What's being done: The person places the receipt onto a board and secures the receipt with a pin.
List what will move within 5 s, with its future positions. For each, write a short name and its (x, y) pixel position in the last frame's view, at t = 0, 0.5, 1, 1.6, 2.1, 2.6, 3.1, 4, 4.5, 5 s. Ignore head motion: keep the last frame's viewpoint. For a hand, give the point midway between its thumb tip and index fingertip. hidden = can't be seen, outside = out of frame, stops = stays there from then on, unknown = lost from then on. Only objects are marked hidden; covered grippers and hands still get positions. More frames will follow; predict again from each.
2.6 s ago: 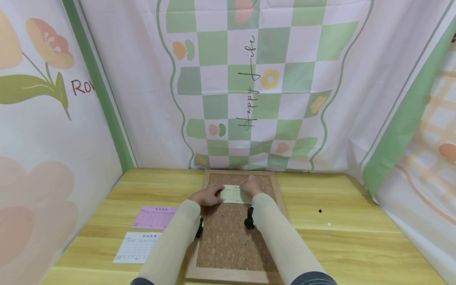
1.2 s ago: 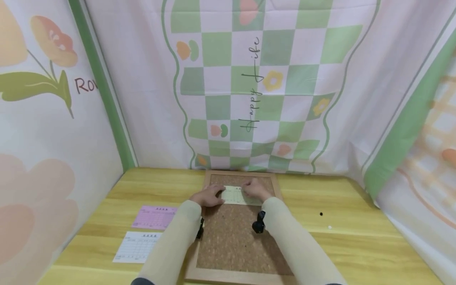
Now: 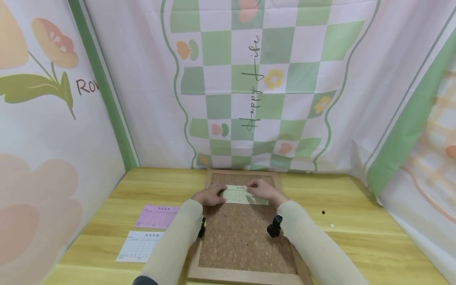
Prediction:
right hand: (256, 187) (260, 188) (268, 190) (280, 194) (286, 199) (288, 201) stops

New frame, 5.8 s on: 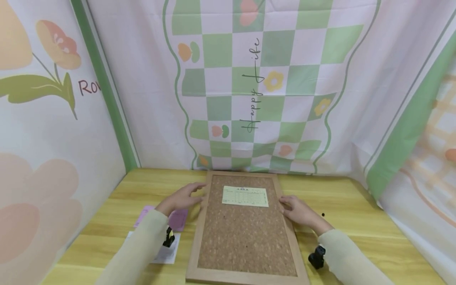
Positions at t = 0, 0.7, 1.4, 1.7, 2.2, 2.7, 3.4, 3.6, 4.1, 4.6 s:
pink receipt: (174, 220) (174, 220) (174, 220) (174, 220) (174, 220) (174, 220) (164, 220) stops
left hand: (214, 190) (201, 194) (188, 197) (183, 200) (172, 209) (165, 212) stops

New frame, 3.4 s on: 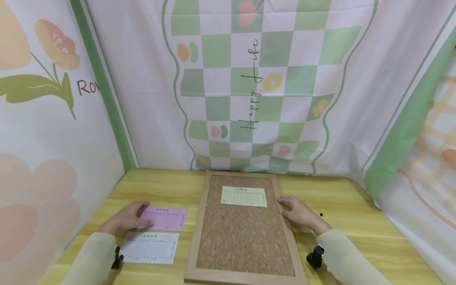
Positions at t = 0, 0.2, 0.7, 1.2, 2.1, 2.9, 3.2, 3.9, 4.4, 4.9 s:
pink receipt: (162, 219) (163, 218) (162, 218) (162, 217) (161, 217) (160, 216) (160, 214) (160, 210) stops
left hand: (161, 213) (160, 213) (160, 213) (161, 213) (161, 214) (158, 208) (156, 203) (155, 198) (155, 196) (155, 194)

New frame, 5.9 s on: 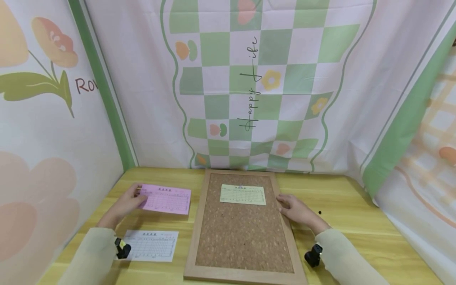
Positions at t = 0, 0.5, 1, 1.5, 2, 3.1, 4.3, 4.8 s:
pink receipt: (165, 199) (168, 198) (174, 199) (179, 198) (186, 199) (202, 200) (216, 202) (220, 203)
left hand: (157, 192) (161, 191) (167, 191) (172, 189) (179, 190) (195, 192) (209, 193) (213, 194)
right hand: (287, 203) (286, 203) (286, 203) (286, 202) (285, 202) (278, 199) (264, 201) (259, 203)

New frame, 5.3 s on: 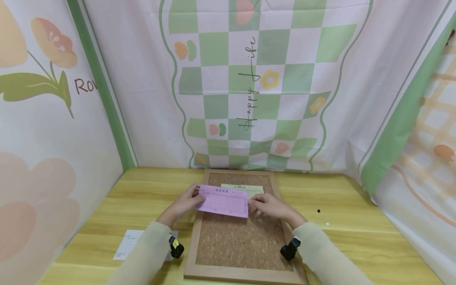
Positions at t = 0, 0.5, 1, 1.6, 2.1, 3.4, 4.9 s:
pink receipt: (222, 201) (226, 201) (228, 201) (232, 202) (236, 203) (239, 210) (242, 214)
left hand: (215, 193) (219, 193) (219, 197) (220, 198) (223, 201) (226, 207) (226, 212)
right hand: (258, 202) (259, 204) (261, 204) (266, 204) (270, 206) (273, 211) (277, 215)

